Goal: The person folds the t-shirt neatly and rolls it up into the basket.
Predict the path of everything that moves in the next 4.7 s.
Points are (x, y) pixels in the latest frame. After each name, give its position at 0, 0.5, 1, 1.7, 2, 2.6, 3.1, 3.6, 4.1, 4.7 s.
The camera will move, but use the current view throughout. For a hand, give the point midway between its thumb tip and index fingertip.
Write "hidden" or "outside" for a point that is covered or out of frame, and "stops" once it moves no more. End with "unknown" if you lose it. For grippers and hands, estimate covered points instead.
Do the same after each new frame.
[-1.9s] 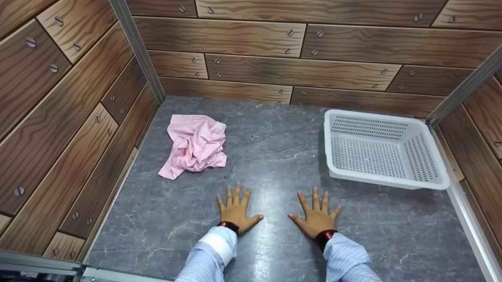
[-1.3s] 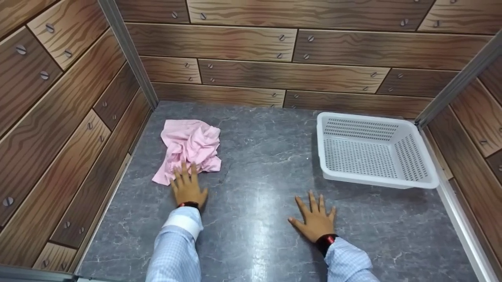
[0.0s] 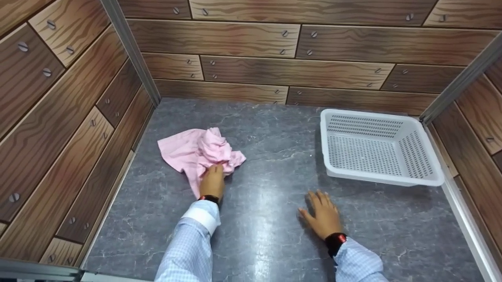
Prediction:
pink t-shirt: (202, 155) (226, 166) (237, 170) (246, 178) (247, 180) (246, 181) (247, 180) (243, 186) (233, 184) (230, 183)
left hand: (230, 175) (264, 184) (278, 192) (233, 185) (231, 189) (240, 193) (259, 198) (242, 196) (220, 189) (248, 200)
right hand: (310, 202) (284, 205) (271, 210) (286, 200) (296, 195) (284, 196) (281, 198) (299, 189) (285, 197) (289, 204)

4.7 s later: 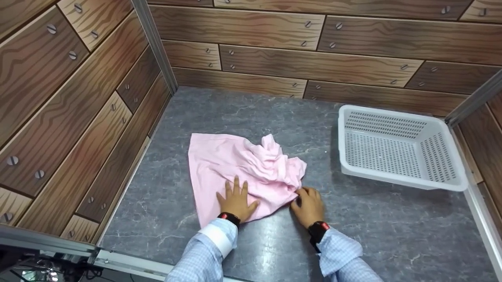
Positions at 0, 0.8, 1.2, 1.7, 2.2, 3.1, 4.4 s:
pink t-shirt: (243, 174) (245, 174) (245, 174) (245, 175) (251, 176) (256, 182) (252, 170)
right hand: (301, 199) (282, 220) (310, 186) (302, 197) (326, 188) (334, 215) (317, 214)

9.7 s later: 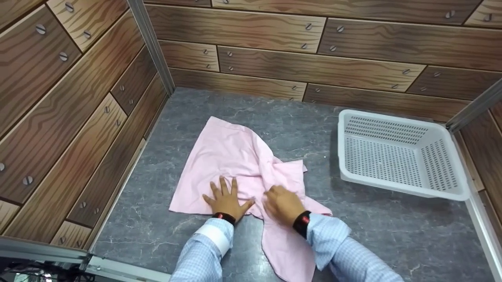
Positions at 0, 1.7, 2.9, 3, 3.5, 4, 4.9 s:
pink t-shirt: (251, 179) (256, 174) (262, 171) (261, 171) (261, 172) (261, 166) (263, 170)
right hand: (277, 196) (320, 141) (301, 191) (303, 188) (299, 202) (299, 201) (338, 206)

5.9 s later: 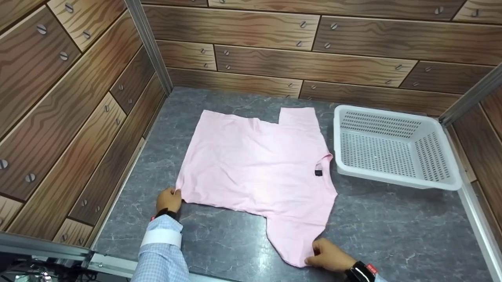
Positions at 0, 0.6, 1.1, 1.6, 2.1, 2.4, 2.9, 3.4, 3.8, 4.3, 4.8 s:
pink t-shirt: (261, 166) (260, 166) (258, 153) (257, 152) (256, 153) (258, 156) (257, 172) (256, 176) (257, 178) (255, 188) (257, 189)
left hand: (188, 196) (183, 187) (185, 165) unknown

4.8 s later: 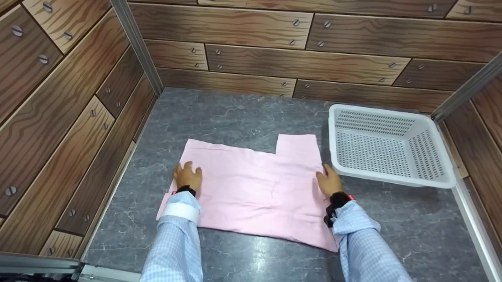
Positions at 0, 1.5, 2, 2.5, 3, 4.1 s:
pink t-shirt: (253, 192) (256, 192) (254, 193) (251, 194) (252, 194) (249, 205)
left hand: (205, 170) (196, 159) (201, 167) (203, 174) (199, 163) (212, 187)
right hand: (326, 171) (318, 164) (319, 170) (320, 173) (312, 158) (316, 217)

